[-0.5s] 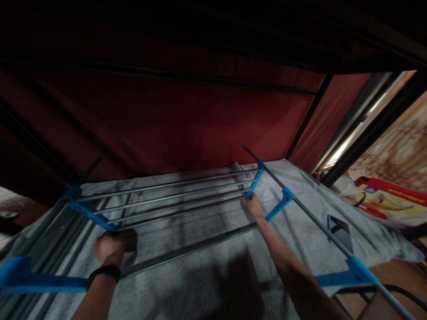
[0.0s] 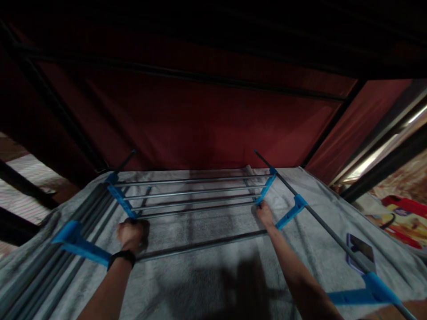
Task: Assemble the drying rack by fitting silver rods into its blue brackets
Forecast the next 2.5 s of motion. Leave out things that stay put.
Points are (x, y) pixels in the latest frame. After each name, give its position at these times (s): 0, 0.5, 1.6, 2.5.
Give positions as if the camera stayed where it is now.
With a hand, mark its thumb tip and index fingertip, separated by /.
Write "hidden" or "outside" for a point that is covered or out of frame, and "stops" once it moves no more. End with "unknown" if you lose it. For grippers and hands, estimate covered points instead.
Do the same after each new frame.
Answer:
drying rack with blue brackets: (199, 204) (201, 205) (203, 207) (206, 219)
right hand: (260, 208)/(258, 202) (259, 207)/(257, 204) (254, 209)/(258, 200) (226, 282)/(223, 264)

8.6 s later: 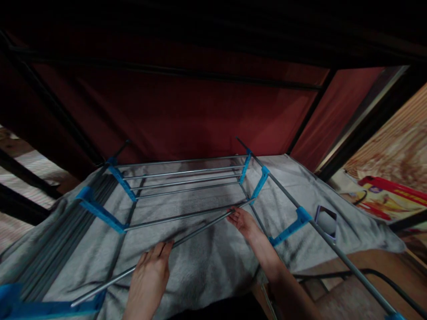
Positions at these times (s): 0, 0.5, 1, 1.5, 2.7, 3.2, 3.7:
silver rod: (179, 243) (178, 232) (178, 222) (180, 217) (189, 214) stops
left hand: (156, 258)/(171, 242) (154, 246)/(168, 233) (157, 233)/(168, 223) (158, 226)/(170, 219) (170, 222)/(176, 218) unknown
right hand: (234, 210)/(233, 209) (231, 206)/(230, 204) (230, 204)/(231, 201) (231, 203)/(231, 200) (178, 209)/(174, 210) (121, 237)/(123, 231) (125, 236)/(123, 235)

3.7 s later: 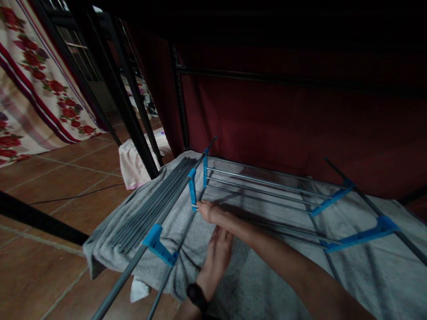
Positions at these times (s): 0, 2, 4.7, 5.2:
silver rod: (252, 223) (259, 218) (269, 204) (273, 205)
right hand: (198, 213)/(198, 212) (264, 220)/(262, 220) (384, 231)/(381, 228) (342, 211)/(342, 195)

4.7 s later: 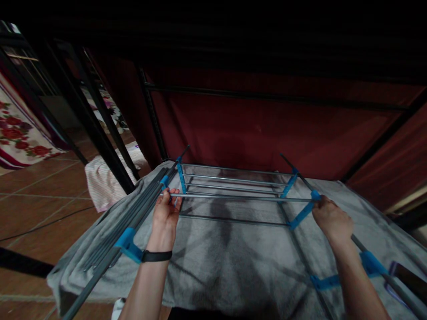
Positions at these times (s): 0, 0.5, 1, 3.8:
silver rod: (238, 198) (240, 198) (244, 199) (248, 195)
left hand: (168, 192)/(169, 191) (171, 192)/(172, 190) (169, 193)/(171, 190) (181, 177)/(179, 178)
right hand: (318, 203)/(319, 202) (288, 193)/(289, 181) (210, 200)/(204, 197) (213, 196)/(206, 193)

